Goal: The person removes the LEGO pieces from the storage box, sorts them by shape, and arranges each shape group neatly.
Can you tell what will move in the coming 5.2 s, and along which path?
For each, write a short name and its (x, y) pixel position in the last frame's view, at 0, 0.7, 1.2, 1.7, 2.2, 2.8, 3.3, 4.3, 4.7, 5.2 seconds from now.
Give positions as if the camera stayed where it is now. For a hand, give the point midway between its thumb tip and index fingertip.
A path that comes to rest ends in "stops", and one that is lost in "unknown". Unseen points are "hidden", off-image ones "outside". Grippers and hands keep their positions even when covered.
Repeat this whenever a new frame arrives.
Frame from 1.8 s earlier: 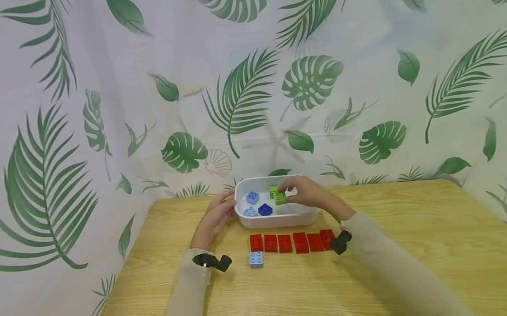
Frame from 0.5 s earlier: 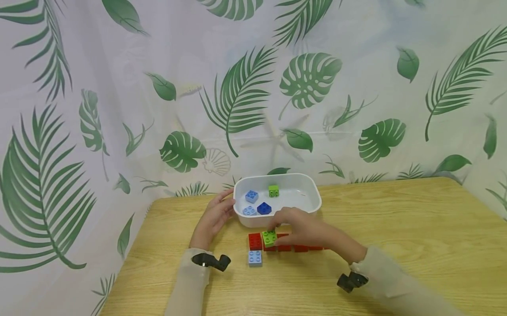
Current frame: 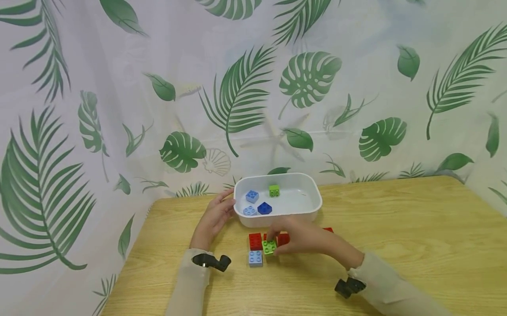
lime green square brick: (269, 248) (269, 255) stops
right hand: (276, 242) (276, 249) (276, 252) (276, 252) (276, 252) (275, 252) (275, 244) (273, 198) (271, 201) (270, 205)

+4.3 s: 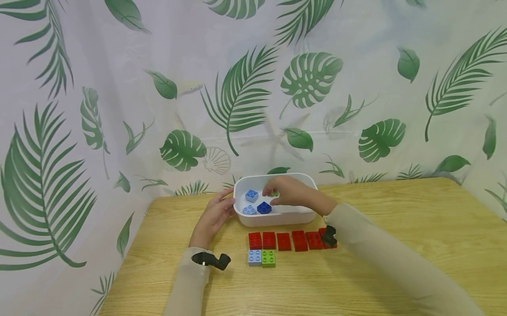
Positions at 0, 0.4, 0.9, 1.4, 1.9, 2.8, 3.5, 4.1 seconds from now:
dark blue square brick: (264, 208) (264, 208) (264, 208) (265, 207) (265, 204) (265, 201) (278, 236) (284, 255)
right hand: (273, 198) (270, 200) (270, 204) (270, 204) (271, 200) (272, 198) (283, 230) (287, 248)

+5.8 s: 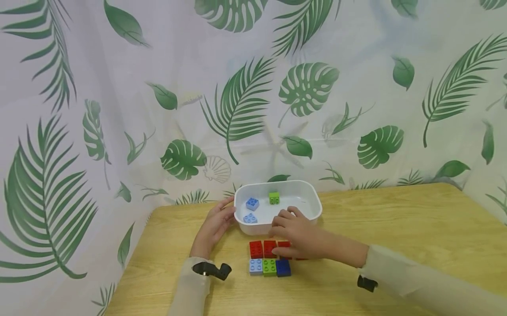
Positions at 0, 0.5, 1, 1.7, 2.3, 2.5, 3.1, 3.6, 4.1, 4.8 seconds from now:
light blue square brick: (250, 219) (250, 219) (250, 219) (250, 219) (249, 218) (250, 217) (253, 215) (256, 212) (263, 203) (284, 219)
right hand: (276, 237) (265, 210) (258, 209) (258, 213) (256, 213) (258, 211) (259, 211) (262, 206) (269, 201) (289, 215)

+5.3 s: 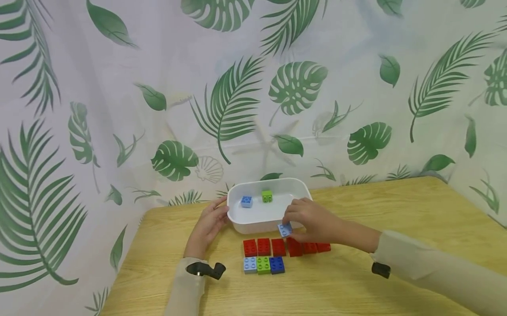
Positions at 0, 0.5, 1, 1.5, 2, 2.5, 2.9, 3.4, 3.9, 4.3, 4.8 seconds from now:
light blue square brick: (285, 229) (293, 243) (293, 255) (291, 262) stops
right hand: (291, 225) (297, 238) (297, 249) (296, 253) (295, 256) (295, 256) (291, 245) (283, 212) (275, 198) (271, 196) (272, 196)

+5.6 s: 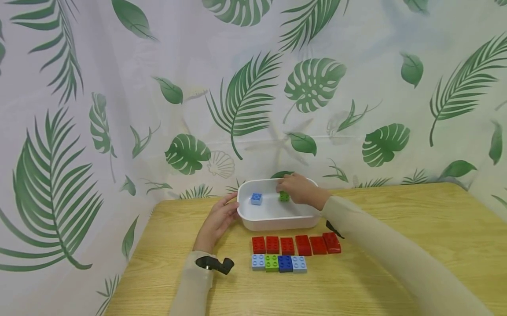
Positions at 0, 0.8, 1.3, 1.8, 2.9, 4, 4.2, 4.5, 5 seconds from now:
lime green square brick: (284, 196) (289, 197) (290, 196) (298, 205) (315, 256) (312, 261) stops
right hand: (289, 191) (295, 193) (297, 194) (307, 203) (322, 248) (321, 254) (320, 254) (319, 254) (307, 237)

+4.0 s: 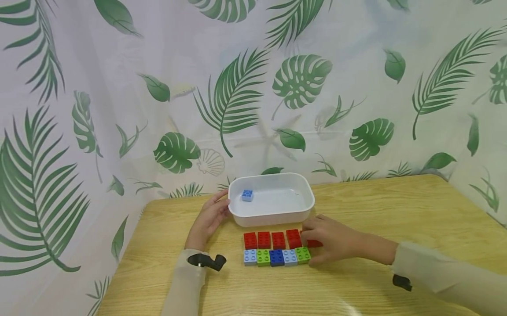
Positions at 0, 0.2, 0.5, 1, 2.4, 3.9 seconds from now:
right hand: (311, 247) (310, 247) (309, 248) (297, 231) (255, 195) (262, 197)

